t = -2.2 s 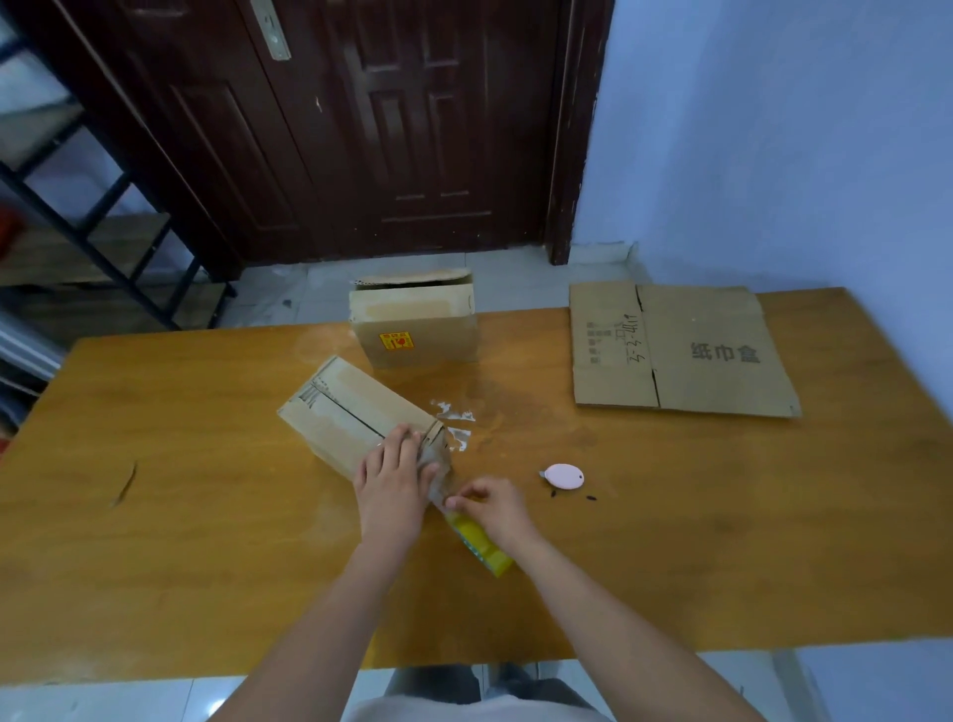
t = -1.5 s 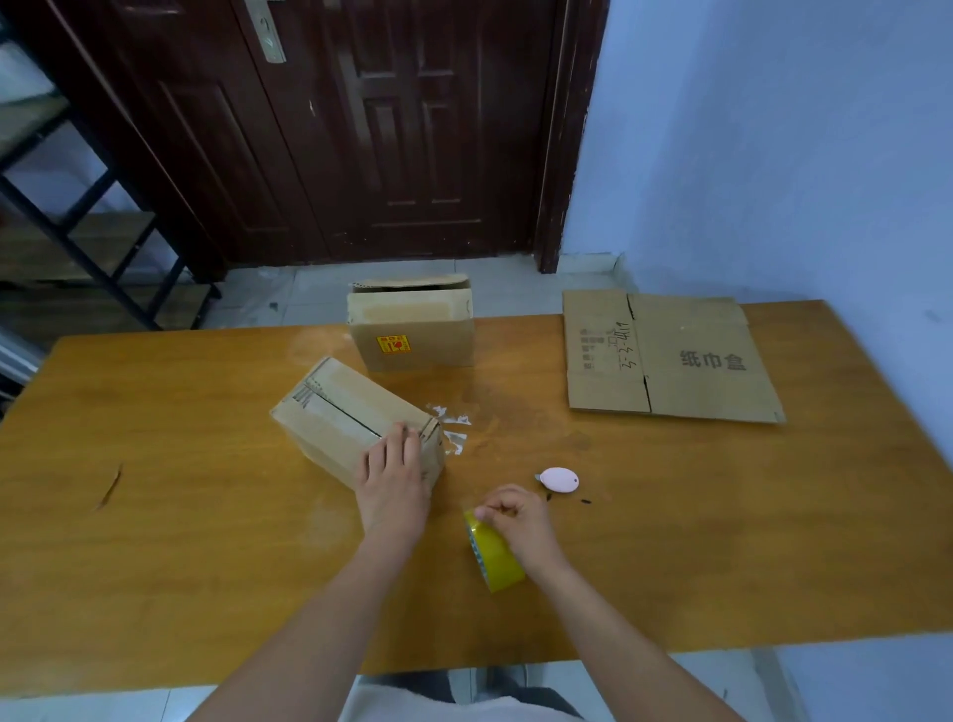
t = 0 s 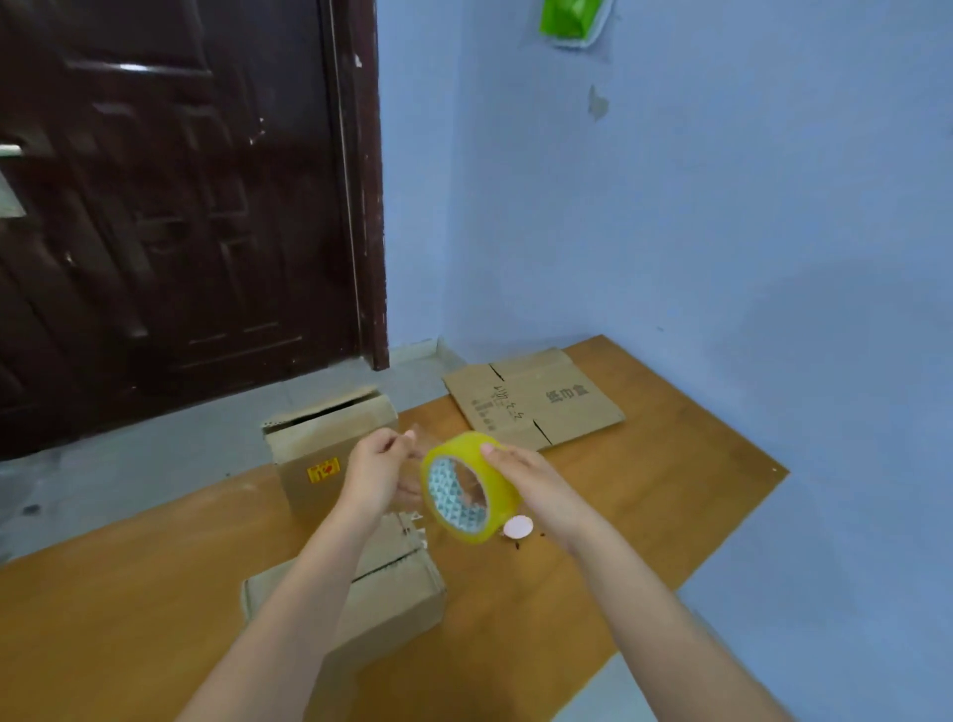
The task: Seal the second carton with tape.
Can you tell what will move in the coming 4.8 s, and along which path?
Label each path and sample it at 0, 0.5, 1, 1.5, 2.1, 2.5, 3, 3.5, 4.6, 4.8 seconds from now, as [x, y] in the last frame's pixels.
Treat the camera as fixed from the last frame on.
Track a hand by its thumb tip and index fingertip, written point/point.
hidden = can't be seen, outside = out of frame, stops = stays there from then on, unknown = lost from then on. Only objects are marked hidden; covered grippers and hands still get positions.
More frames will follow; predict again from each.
closed cardboard carton with white label: [345, 598] [345, 598] [345, 598] [345, 598] [345, 598] [345, 598] [348, 594] [350, 608] [290, 604] [294, 602]
yellow roll of packing tape: [469, 487] [465, 542] [474, 593] [472, 626] [469, 629] [467, 631] [464, 630] [467, 600] [425, 621] [431, 620]
left hand: [409, 434]/[413, 455] [401, 439]/[399, 457] [396, 475]/[388, 497] [390, 481]/[386, 502] [391, 481]/[388, 498] [393, 489]/[388, 508] [398, 512]/[383, 522] [354, 500]/[350, 494] [339, 637]/[360, 568] [339, 636]/[359, 571]
right hand: [474, 445]/[462, 454] [446, 514]/[454, 536] [451, 579]/[462, 591] [439, 587]/[451, 607] [438, 590]/[449, 611] [434, 595]/[446, 615] [433, 595]/[437, 607] [442, 579]/[447, 590] [419, 611]/[415, 610] [419, 605]/[417, 618]

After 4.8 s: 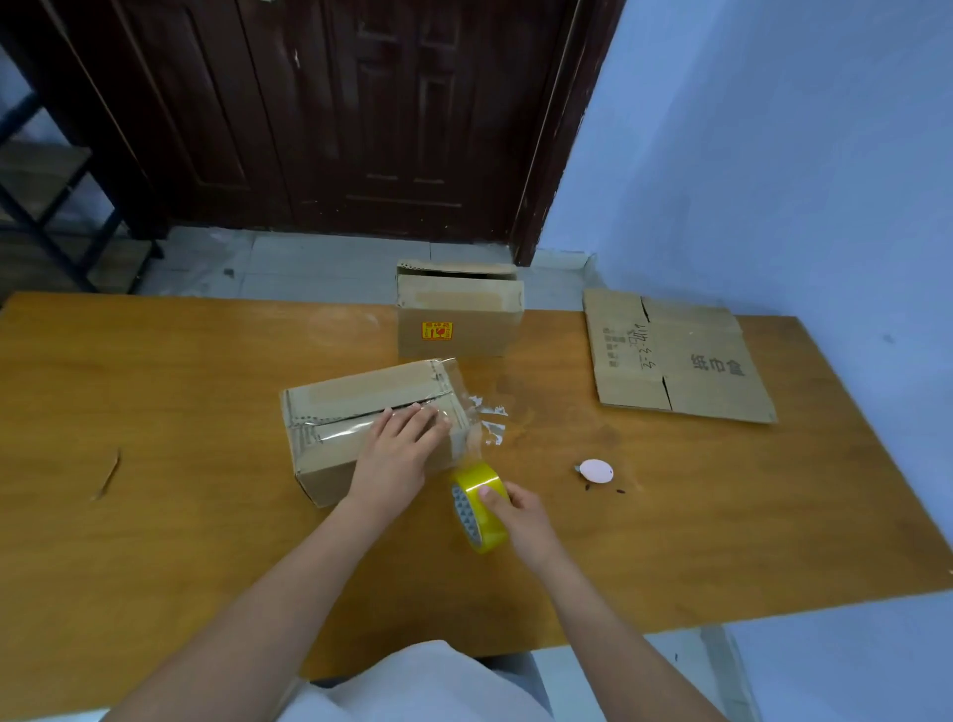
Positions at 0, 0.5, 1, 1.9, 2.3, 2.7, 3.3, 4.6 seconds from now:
closed cardboard carton with white label: [374, 429] [377, 429] [382, 425] [384, 420] [381, 422] [382, 422] [383, 423] [347, 413]
yellow roll of packing tape: [481, 508] [473, 518] [485, 514] [490, 520] [486, 517] [487, 514] [481, 522] [496, 553]
small pink oval cutter: [596, 470] [596, 470] [596, 467] [488, 468] [509, 457] [557, 484] [570, 484] [570, 484]
left hand: [400, 476]/[435, 432] [468, 478]/[435, 428] [478, 493]/[459, 418] [477, 482]/[455, 418] [482, 496]/[455, 417] [484, 493]/[456, 412] [467, 449]/[460, 422] [419, 454]/[421, 432]
right hand: [475, 489]/[470, 499] [468, 479]/[458, 488] [581, 470]/[606, 436] [471, 474]/[477, 447] [498, 457]/[507, 437] [547, 481]/[556, 460] [467, 480]/[462, 475] [475, 489]/[480, 502]

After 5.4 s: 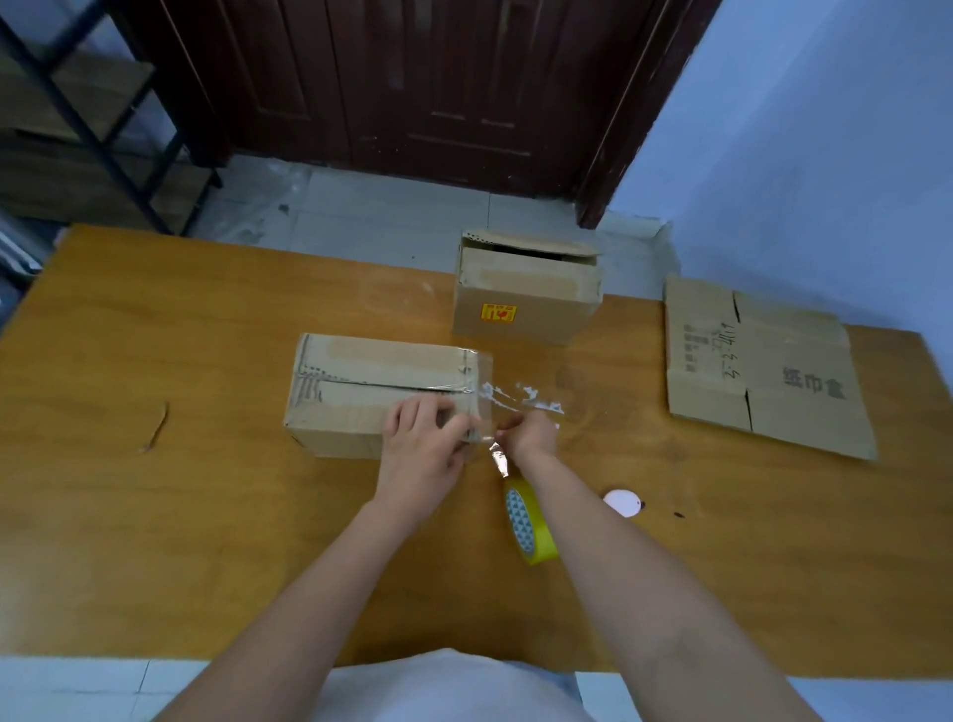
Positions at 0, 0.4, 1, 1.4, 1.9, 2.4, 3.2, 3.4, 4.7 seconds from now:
closed cardboard carton with white label: [384, 396] [382, 398] [380, 403] [382, 409] [375, 462] [378, 464] [378, 463] [374, 466] [380, 473]
left hand: [454, 456]/[463, 427] [450, 461]/[463, 428] [462, 448]/[463, 390] [416, 370]/[381, 341] [407, 423]/[362, 408] [408, 422]/[366, 403] [407, 421]/[364, 401] [399, 424]/[366, 398] [410, 430]/[365, 405]
right hand: [500, 436]/[498, 433] [508, 435]/[501, 431] [515, 424]/[517, 399] [503, 369]/[498, 371] [459, 403]/[456, 385] [453, 410]/[451, 409] [467, 384]/[430, 379] [485, 377]/[434, 376] [476, 426]/[447, 416]

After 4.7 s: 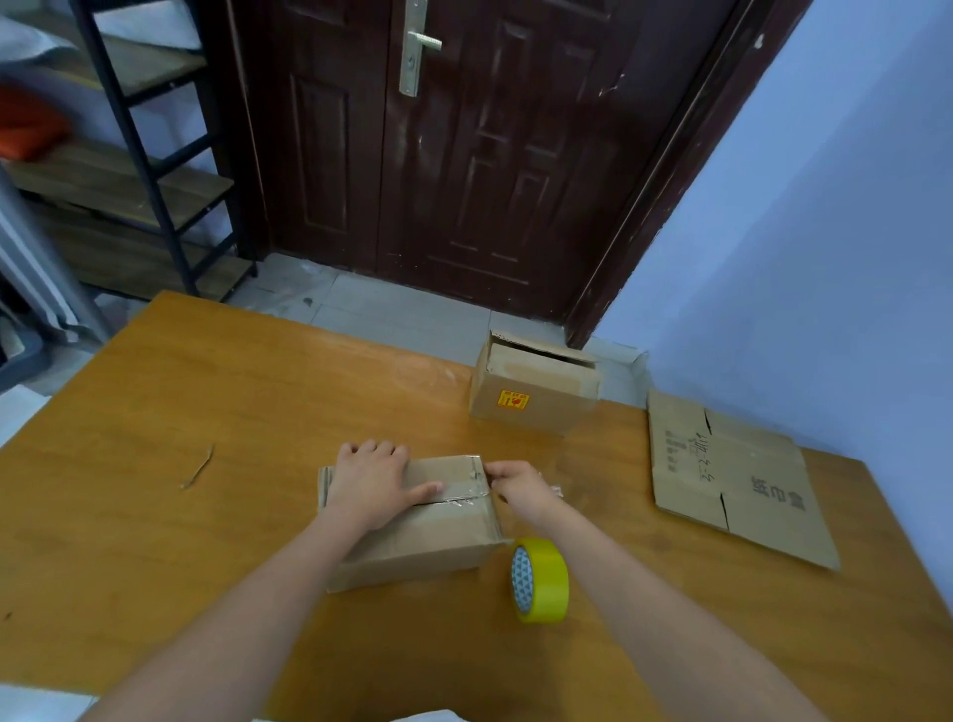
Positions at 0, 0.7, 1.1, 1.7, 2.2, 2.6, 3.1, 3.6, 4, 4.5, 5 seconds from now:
closed cardboard carton with white label: [410, 521] [404, 525] [388, 522] [375, 499] [374, 500] [374, 500] [372, 503] [380, 524] [377, 520] [386, 496] [392, 495]
left hand: [444, 481]/[400, 461] [440, 490]/[404, 471] [434, 495]/[405, 465] [450, 507]/[457, 467] [449, 505]/[454, 471] [450, 507]/[455, 472] [447, 507]/[456, 468] [403, 503]/[435, 454] [368, 475]/[343, 438] [475, 520]/[452, 429] [481, 472]/[457, 425]
right hand: [495, 488]/[469, 478] [487, 566]/[491, 525] [475, 571]/[487, 565] [448, 616]/[454, 601] [443, 611]/[458, 597] [442, 560]/[469, 556] [444, 584]/[453, 574] [462, 479]/[459, 474] [423, 513]/[403, 512] [560, 488]/[551, 495] [512, 522]/[515, 524]

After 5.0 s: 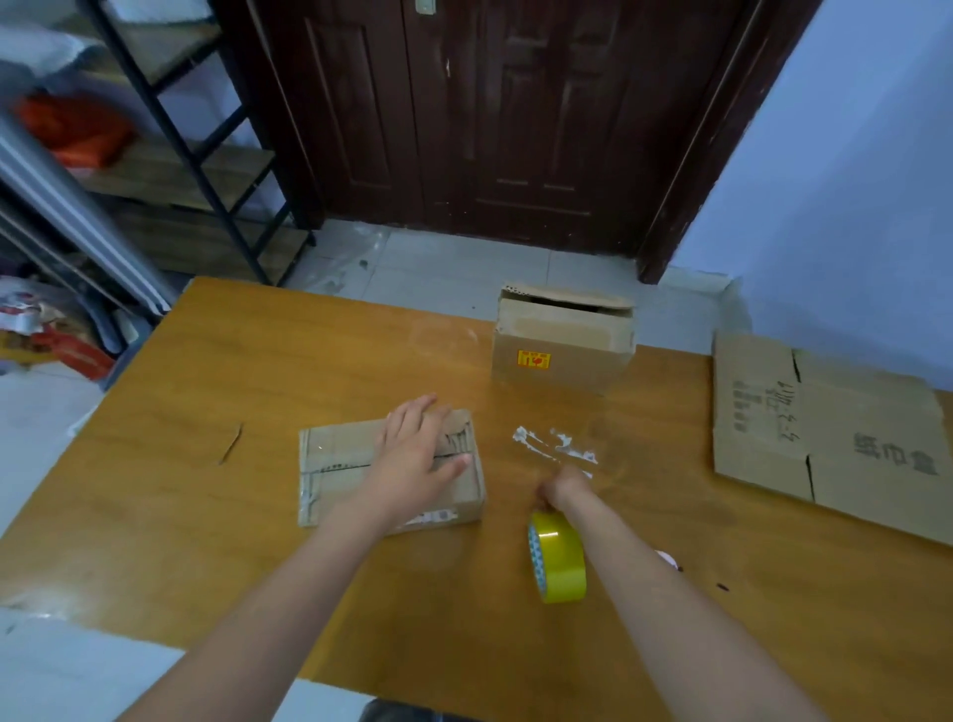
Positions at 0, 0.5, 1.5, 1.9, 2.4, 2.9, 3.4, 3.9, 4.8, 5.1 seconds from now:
closed cardboard carton with white label: [392, 472] [394, 476] [394, 476] [394, 476] [394, 476] [394, 476] [394, 476] [399, 475] [380, 464] [374, 461]
yellow roll of packing tape: [557, 557] [565, 546] [598, 376] [517, 487] [496, 550] [495, 545] [494, 547] [499, 546] [481, 539] [476, 527]
left hand: [472, 451]/[450, 399] [562, 461]/[521, 404] [532, 236]/[533, 269] [486, 310]/[468, 346] [462, 363]/[458, 370] [465, 374]/[468, 376] [468, 378]/[466, 382] [473, 406]/[458, 415] [464, 431]/[461, 431] [450, 469]/[453, 446]
right hand: [536, 493]/[542, 494] [553, 458]/[554, 459] [626, 388]/[608, 362] [510, 439]/[514, 458] [483, 503]/[493, 532] [485, 510]/[487, 537] [487, 513]/[492, 540] [484, 505]/[501, 518] [470, 516]/[467, 531] [469, 495]/[458, 506]

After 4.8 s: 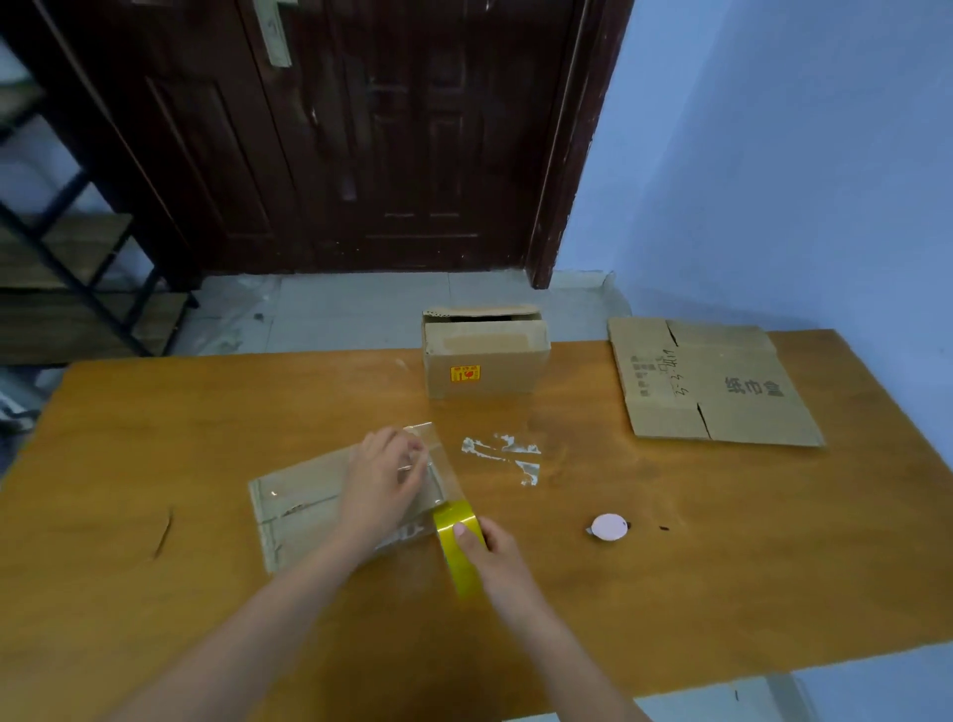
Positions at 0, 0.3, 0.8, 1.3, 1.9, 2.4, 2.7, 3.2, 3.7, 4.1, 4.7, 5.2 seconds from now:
yellow roll of packing tape: [462, 545] [453, 536] [464, 561] [470, 567] [480, 566] [482, 569] [478, 567] [479, 570] [480, 569] [478, 570] [475, 570] [482, 580]
small pink oval cutter: [609, 527] [609, 527] [609, 527] [609, 527] [609, 527] [589, 517] [496, 515] [475, 508] [527, 518] [566, 525] stops
left hand: [423, 451]/[419, 452] [417, 490]/[413, 469] [420, 489]/[413, 471] [403, 511]/[425, 479] [469, 542]/[423, 460] [473, 535]/[426, 457] [468, 559]/[418, 474] [474, 570]/[420, 478] [472, 537]/[423, 455] [461, 529]/[415, 485] [437, 512]/[426, 485] [429, 503]/[416, 481]
right hand: [447, 527]/[446, 542] [441, 509]/[432, 522] [440, 519]/[436, 544] [454, 540]/[470, 564] [536, 507]/[552, 486] [577, 525]/[582, 509] [485, 526]/[485, 489] [458, 516]/[466, 492] [536, 516]/[537, 486] [448, 530]/[453, 528] [451, 530]/[462, 531] [468, 551]/[475, 551]

